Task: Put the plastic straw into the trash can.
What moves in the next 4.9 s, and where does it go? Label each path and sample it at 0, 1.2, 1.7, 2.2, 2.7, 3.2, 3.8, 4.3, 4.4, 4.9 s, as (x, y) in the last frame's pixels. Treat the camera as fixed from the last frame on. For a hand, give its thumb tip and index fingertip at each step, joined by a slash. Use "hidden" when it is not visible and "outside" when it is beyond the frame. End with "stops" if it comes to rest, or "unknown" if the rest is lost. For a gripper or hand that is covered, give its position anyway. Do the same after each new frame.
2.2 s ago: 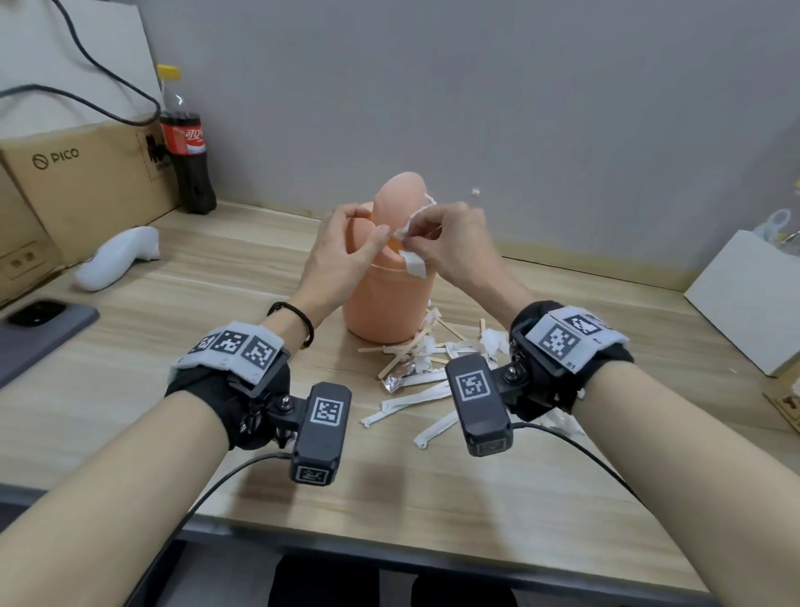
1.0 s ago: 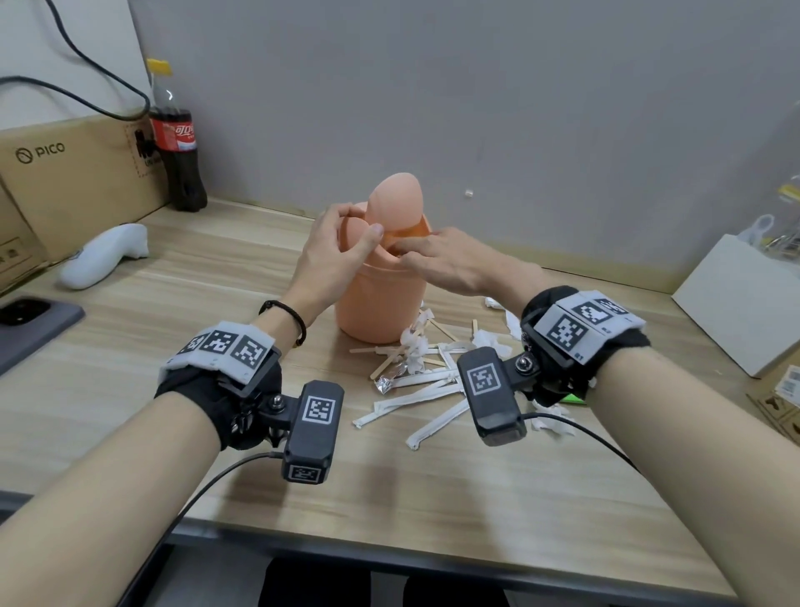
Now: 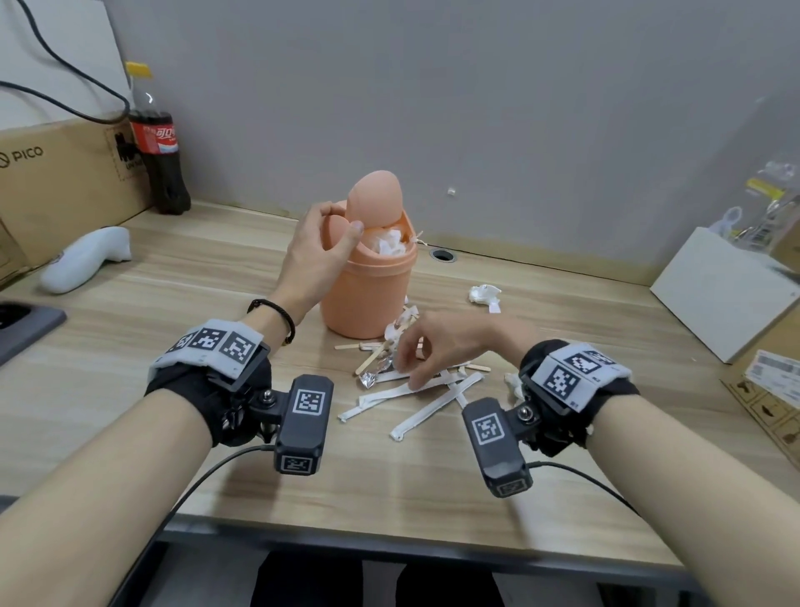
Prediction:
pair of wrapped plastic straws: (406, 389) (432, 293) (454, 181) (405, 215) (411, 222) (409, 219) (408, 226) (405, 200) (407, 189) (401, 221)
right hand: (406, 387)/(399, 373) (421, 288)/(422, 299) (448, 173)/(449, 185) (400, 213)/(408, 224) (409, 207)/(419, 210) (419, 190)/(415, 193) (415, 209)/(422, 228) (418, 152)/(422, 176) (419, 142)/(424, 169) (401, 189)/(412, 212)

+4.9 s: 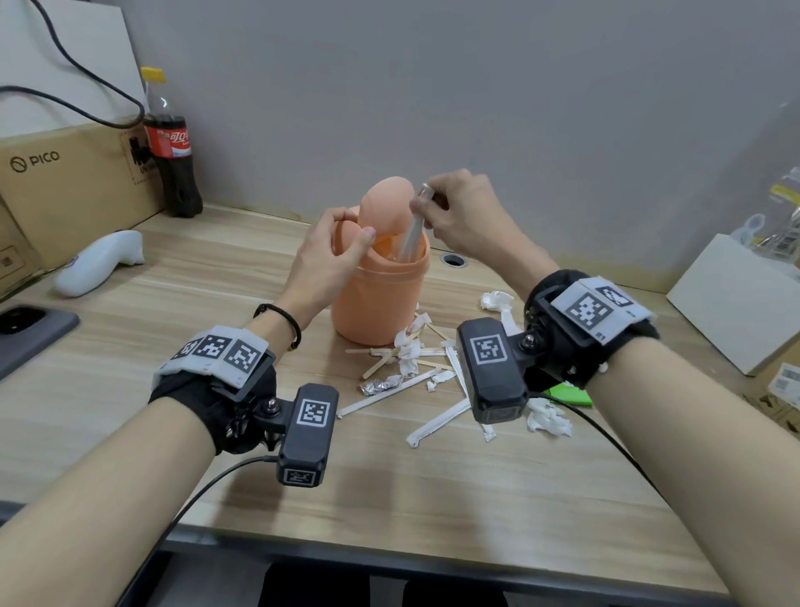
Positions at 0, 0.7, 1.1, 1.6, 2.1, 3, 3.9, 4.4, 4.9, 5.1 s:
pair of wrapped plastic straws: (415, 229) (411, 211) (404, 233) (406, 246) (432, 217) (417, 226) (423, 221) (416, 228) stops
right hand: (415, 196)/(426, 219) (421, 165)/(429, 190) (410, 205)/(407, 227) (406, 233)/(402, 245) (451, 186)/(450, 196) (421, 228)/(416, 229) (426, 207)/(426, 224) (418, 222)/(418, 223) (427, 222)/(417, 225) (414, 220)/(418, 217)

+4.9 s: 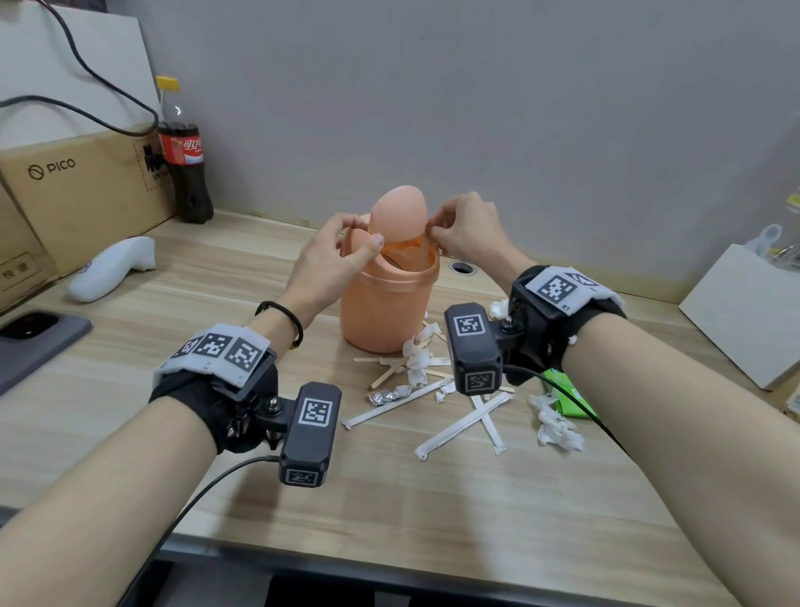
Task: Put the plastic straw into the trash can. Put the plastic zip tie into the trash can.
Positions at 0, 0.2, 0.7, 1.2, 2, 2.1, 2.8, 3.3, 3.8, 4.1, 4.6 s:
short white plastic strip: hidden hidden hidden (539, 352) (537, 353) (537, 351) (503, 357) (453, 281) (414, 238) (436, 260) (403, 251)
right hand: (437, 231)/(428, 235) (425, 229)/(428, 226) (433, 237)/(430, 235) (489, 327)/(476, 317) (499, 328)/(492, 325) (489, 327)/(482, 324) (492, 342)/(484, 343) (487, 250)/(479, 254) (449, 221)/(451, 219) (474, 240)/(458, 235) (412, 251)/(412, 271)

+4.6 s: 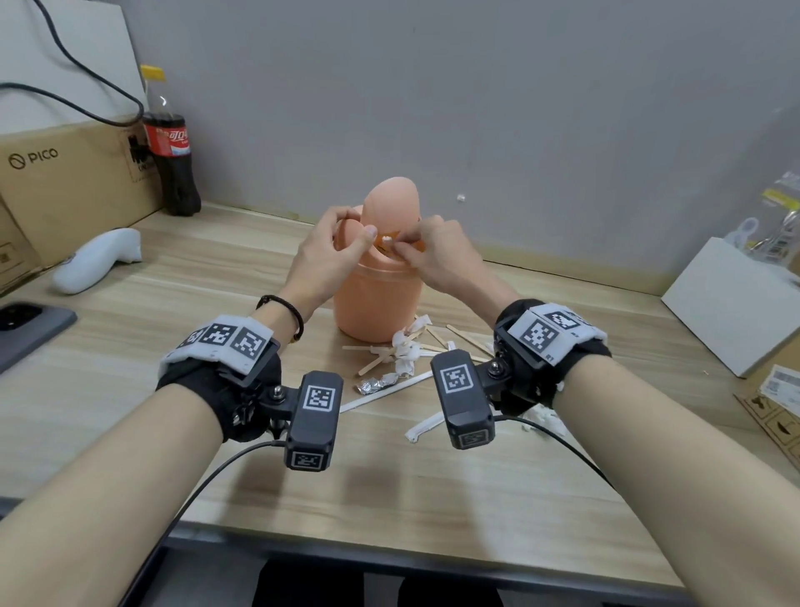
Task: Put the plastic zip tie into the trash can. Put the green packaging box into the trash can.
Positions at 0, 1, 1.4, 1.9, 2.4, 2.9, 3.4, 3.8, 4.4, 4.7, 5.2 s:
green packaging box: (558, 376) (558, 376) (578, 392) (578, 397) (588, 400) (558, 329) (477, 247) (430, 249) (421, 252) (421, 256) (413, 257)
left hand: (373, 227)/(362, 216) (379, 226)/(364, 215) (387, 231)/(371, 219) stops
right hand: (399, 241)/(399, 261) (527, 338)/(517, 337) (528, 371)/(548, 351) (528, 396)/(541, 352) (545, 381)/(558, 366) (554, 306)/(541, 288) (480, 221)/(489, 220) (454, 222)/(439, 224) (465, 247)/(426, 233) (460, 261)/(421, 243) (452, 262)/(426, 255)

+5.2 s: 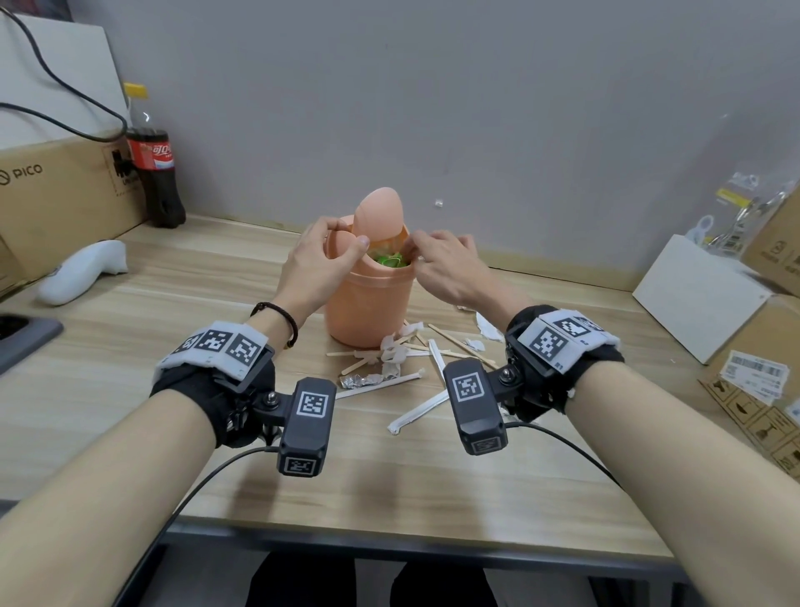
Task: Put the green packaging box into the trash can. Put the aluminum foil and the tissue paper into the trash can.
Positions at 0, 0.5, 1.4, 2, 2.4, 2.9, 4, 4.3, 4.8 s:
small crumpled white tissue: (392, 354) (392, 354) (392, 354) (396, 359) (414, 343) (420, 213) hidden hidden hidden
right hand: (428, 263)/(404, 258) (403, 264)/(406, 271) (435, 259)/(423, 274) (390, 374)/(384, 356) (417, 351)/(416, 352) (412, 222)/(415, 219) (430, 251)/(403, 247) (398, 337)/(395, 342) (382, 385)/(380, 376)

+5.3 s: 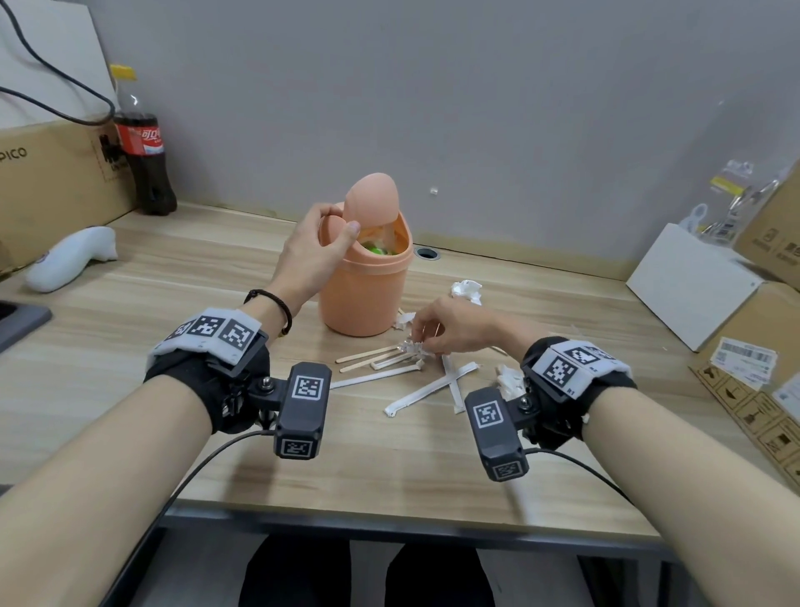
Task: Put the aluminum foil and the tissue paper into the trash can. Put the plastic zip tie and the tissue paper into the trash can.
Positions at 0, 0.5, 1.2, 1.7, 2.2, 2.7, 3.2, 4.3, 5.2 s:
crumpled aluminum foil: (414, 349) (423, 359) (494, 354) (509, 386) (511, 394) (521, 391) (453, 230) (397, 259) hidden
crumpled white tissue: (510, 380) (510, 380) (510, 380) (510, 380) (523, 399) (534, 396) (463, 250) (402, 259) hidden
left hand: (355, 219)/(344, 210) (355, 220)/(344, 212) (362, 221)/(347, 211) (373, 229)/(355, 218) (372, 228)/(353, 217) (372, 229)/(354, 218) (373, 229)/(356, 220) (371, 231)/(357, 222) (378, 227)/(362, 217)
right hand: (426, 346)/(418, 345) (427, 365)/(427, 358) (489, 358)/(492, 356) (501, 374)/(505, 368) (502, 398)/(493, 374) (514, 382)/(511, 375) (453, 232)/(456, 222) (416, 243)/(401, 246) (575, 347)/(549, 326)

